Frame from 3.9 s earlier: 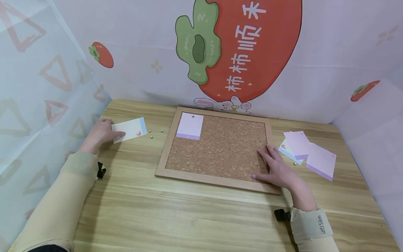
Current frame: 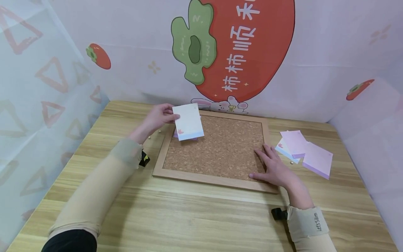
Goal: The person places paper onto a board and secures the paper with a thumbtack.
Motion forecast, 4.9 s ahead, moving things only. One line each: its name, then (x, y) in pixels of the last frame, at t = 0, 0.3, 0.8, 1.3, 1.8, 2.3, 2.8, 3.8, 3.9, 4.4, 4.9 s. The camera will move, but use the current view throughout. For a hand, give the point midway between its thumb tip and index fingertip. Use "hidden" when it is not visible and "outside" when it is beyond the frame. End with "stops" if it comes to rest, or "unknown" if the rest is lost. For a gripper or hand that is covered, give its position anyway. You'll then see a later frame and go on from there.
white note paper with blue stripe: (188, 122) (196, 124) (205, 127) (212, 127) stops
left hand: (174, 114) (182, 116) (194, 117) (201, 117) (203, 118) (203, 117) (203, 118) (202, 123) stops

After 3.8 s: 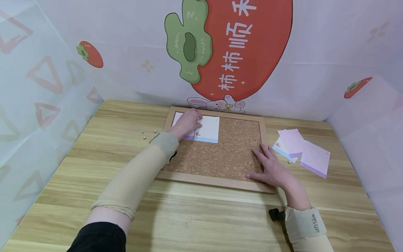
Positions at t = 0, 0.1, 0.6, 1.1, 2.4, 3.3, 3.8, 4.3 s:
left hand: (199, 122) (199, 123) (199, 125) (199, 125) (199, 125) (191, 122) (167, 121) (143, 131)

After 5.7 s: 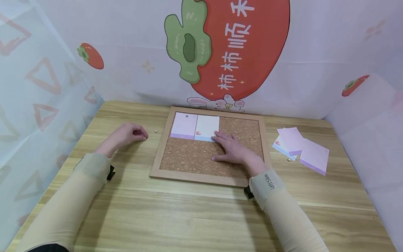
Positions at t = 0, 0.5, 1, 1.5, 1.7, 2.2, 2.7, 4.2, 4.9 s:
metal thumbtack: (146, 138) (148, 139) (154, 132) (160, 132) (164, 133) (172, 132) (182, 127) (209, 118) (208, 118)
left hand: (142, 139) (143, 139) (149, 134) (156, 132) (159, 133) (167, 133) (178, 128) (206, 118) (205, 118)

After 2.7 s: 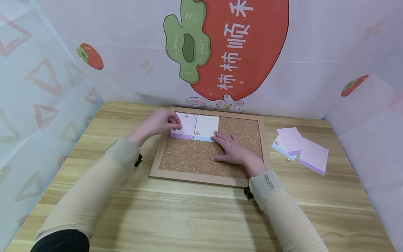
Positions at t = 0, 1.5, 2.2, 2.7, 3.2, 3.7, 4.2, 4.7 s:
metal thumbtack: (181, 127) (209, 118) stops
left hand: (177, 128) (205, 118) stops

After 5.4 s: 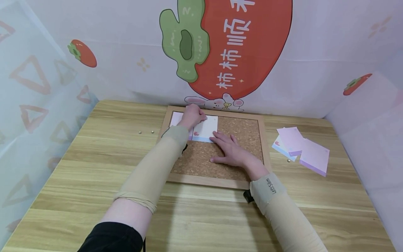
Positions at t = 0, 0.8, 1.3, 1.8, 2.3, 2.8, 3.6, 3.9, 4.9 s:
left hand: (202, 118) (203, 118) (202, 118) (201, 119) (202, 118) (193, 113) (169, 138) (163, 140) (156, 150)

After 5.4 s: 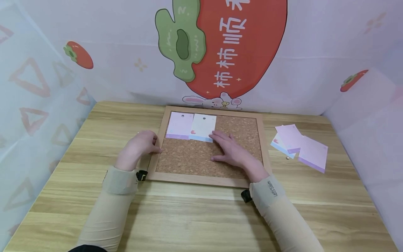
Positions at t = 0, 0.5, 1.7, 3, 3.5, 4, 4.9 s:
pink note paper with purple stripe: (313, 154) (313, 154) (310, 153) (325, 157) (323, 155) (328, 154) (326, 134)
right hand: (207, 146) (231, 144) (300, 141) (329, 168) (326, 164) (330, 156) (335, 142)

